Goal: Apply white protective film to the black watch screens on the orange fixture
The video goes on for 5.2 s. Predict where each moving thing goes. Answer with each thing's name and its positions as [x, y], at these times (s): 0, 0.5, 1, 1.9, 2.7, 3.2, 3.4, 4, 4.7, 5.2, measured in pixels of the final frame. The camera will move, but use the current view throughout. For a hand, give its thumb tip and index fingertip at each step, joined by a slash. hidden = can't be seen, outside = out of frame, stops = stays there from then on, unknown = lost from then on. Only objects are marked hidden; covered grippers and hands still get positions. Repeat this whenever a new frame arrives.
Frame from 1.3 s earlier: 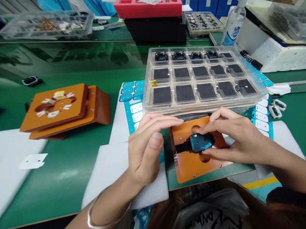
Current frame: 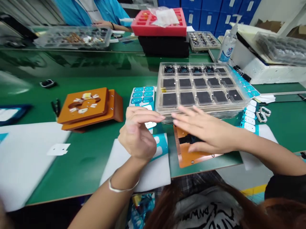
black watch case: [195, 138] [196, 134] [197, 130] [188, 143] [169, 130] [130, 101] [118, 93] [98, 77] stops
blue film carrier strip: [154, 130] [154, 130] [154, 130] [154, 130] [154, 130] [154, 130] [154, 130] [154, 130] [141, 143] hidden
white-backed black film piece: hidden hidden hidden [191, 144] [216, 128] hidden hidden hidden hidden hidden
left hand: [130, 125]/[164, 124] [141, 135]/[168, 129] [196, 161]/[192, 128] [197, 173]/[192, 133] [155, 149]/[170, 123] [114, 51]/[111, 63] [116, 65]/[108, 64] [154, 129]/[141, 132] [148, 127]/[136, 121] [173, 162]/[155, 167]
right hand: [187, 152]/[171, 123] [176, 159]/[160, 131] [198, 143]/[194, 129] [190, 145]/[191, 141] [225, 126]/[225, 130] [220, 128]/[217, 134] unknown

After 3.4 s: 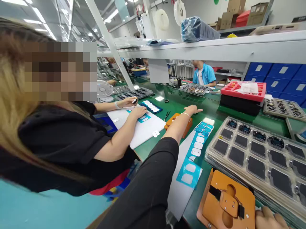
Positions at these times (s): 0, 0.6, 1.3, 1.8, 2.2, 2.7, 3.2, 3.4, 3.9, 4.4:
black watch case: [196, 126] [190, 112] stops
blue film carrier strip: [194, 157] [194, 157] [192, 152] [187, 190] [186, 198] [196, 199] [192, 156] [183, 154] [197, 156] [196, 157]
white-backed black film piece: hidden hidden hidden hidden hidden [231, 188] [228, 200] stops
left hand: [202, 108]/[199, 106] [197, 158]/[188, 153] [196, 154]/[191, 144] [201, 202]/[187, 191] [204, 223]/[204, 199] [195, 212]/[202, 191] [194, 154]/[196, 143] [182, 148]/[181, 145] [193, 153]/[192, 154] [190, 171]/[194, 158]

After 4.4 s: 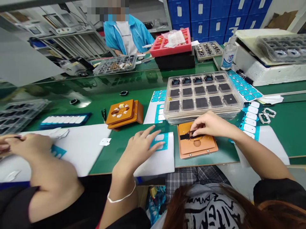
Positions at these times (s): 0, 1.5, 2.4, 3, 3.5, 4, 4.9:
white-backed black film piece: [193, 135] [187, 141] [186, 139] [185, 140] [186, 143] [190, 131] hidden
left hand: [162, 142]/[160, 132] [183, 142]/[183, 147] [182, 147]/[191, 157] [175, 147]/[186, 156] [181, 150]/[174, 150] [183, 137]/[191, 138] [160, 172]/[163, 169]
right hand: [193, 135]/[192, 135] [185, 138]/[187, 128] [184, 139]/[186, 132] [183, 141]/[185, 132] [184, 138]/[186, 131] [189, 129]/[191, 124] [181, 149]/[181, 151]

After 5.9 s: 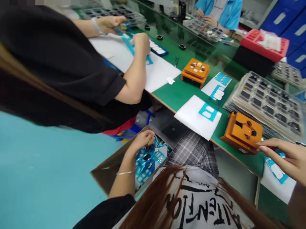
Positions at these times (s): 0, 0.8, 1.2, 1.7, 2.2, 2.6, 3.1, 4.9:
black watch case: [289, 99] [289, 99] [289, 99] [289, 99] [289, 99] [289, 99] [289, 99] [253, 120]
blue film carrier strip: [213, 104] [213, 99] [226, 114] [222, 129] [230, 129] [206, 93] [197, 107] [207, 107]
white-backed black film piece: hidden hidden hidden hidden [270, 130] [249, 129] [244, 130] [246, 133]
white-backed black film piece: hidden hidden hidden hidden hidden [223, 81] [212, 97] [211, 97]
left hand: [158, 132]/[157, 133] [219, 101]/[216, 89] [228, 118]/[226, 113] [236, 141]/[233, 138] [231, 140]/[236, 138] [216, 104]/[212, 91] [204, 103]/[201, 94] [258, 121]/[254, 113]
right hand: [261, 149]/[258, 148] [266, 169]/[263, 172] [233, 129]/[233, 116] [237, 139]/[237, 124] [267, 127]/[259, 120] [244, 127]/[244, 124] [240, 129]/[241, 128] [257, 127]/[262, 121]

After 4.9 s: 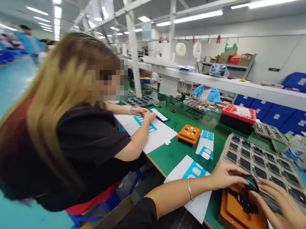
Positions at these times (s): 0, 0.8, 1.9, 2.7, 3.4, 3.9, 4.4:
black watch case: [252, 183] [254, 193] [251, 195] [252, 196] [252, 198] [257, 189] [252, 186]
white-backed black film piece: [248, 205] hidden hidden hidden hidden [250, 189] [248, 189]
left hand: [250, 186]/[248, 175] [240, 168]/[236, 164] [239, 169]/[237, 174] [224, 149]/[225, 154] [228, 154]/[228, 158] [251, 204]/[257, 181] [243, 201]/[251, 178]
right hand: [256, 195]/[257, 185] [253, 201]/[251, 188] [250, 206]/[248, 193] [230, 214]/[226, 173] [239, 201]/[236, 183] [261, 191]/[250, 183] [254, 188]/[251, 186]

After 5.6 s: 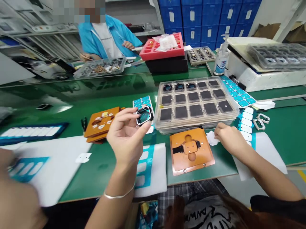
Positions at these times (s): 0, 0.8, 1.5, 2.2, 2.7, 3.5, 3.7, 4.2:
black watch case: [144, 115] [116, 98] stops
blue film carrier strip: [146, 156] [146, 156] [138, 164] [154, 214] [148, 214] [111, 214] hidden hidden
white-backed black film piece: [150, 129] [150, 129] [147, 133] [165, 193] [183, 151] [190, 148] [191, 147] [199, 148]
left hand: [150, 122]/[137, 118] [142, 116]/[135, 118] [150, 147]/[147, 147] [169, 216]/[166, 214] outside/[144, 225] [148, 224]/[160, 209] [157, 207]/[170, 207] [193, 168]/[197, 155]
right hand: [219, 135]/[218, 140] [212, 138]/[211, 142] [194, 157]/[189, 155] [166, 213]/[162, 189] [184, 150]/[179, 149] [187, 147]/[187, 147] [187, 148]/[189, 147] unknown

